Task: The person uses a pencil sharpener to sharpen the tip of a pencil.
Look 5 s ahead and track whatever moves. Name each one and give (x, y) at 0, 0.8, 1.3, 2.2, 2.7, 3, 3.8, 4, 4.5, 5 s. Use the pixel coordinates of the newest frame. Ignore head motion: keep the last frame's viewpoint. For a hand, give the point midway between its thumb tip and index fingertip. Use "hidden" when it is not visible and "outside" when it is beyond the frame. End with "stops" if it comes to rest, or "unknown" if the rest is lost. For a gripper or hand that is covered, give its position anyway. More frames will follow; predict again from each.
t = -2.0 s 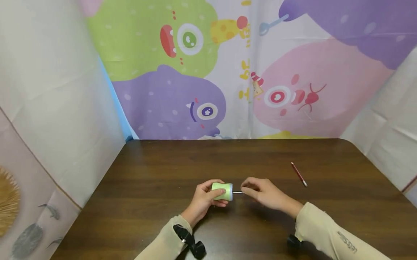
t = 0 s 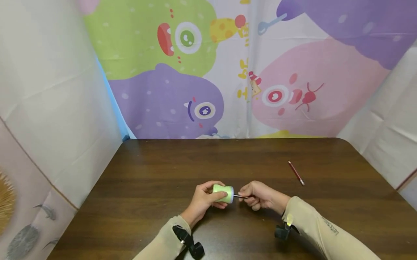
black and silver pencil: (244, 197) (239, 190) stops

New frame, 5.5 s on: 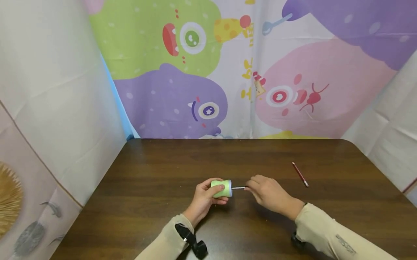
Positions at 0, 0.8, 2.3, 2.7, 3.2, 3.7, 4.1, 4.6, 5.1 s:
right hand: (240, 186) (245, 193) (243, 187) (241, 186) (241, 185) (244, 190) (240, 186) (243, 191) (238, 190)

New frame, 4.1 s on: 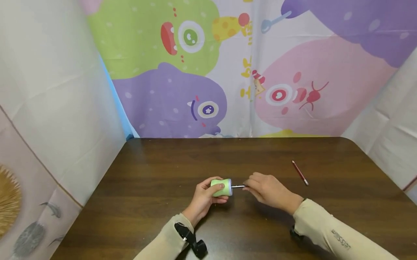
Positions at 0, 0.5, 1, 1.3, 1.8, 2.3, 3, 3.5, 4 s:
black and silver pencil: (242, 186) (243, 191) (243, 189) (244, 191) (259, 190) (266, 179) (294, 174) (309, 172) (309, 174)
right hand: (239, 185) (242, 190) (237, 189) (241, 193) (261, 191) (260, 178) unknown

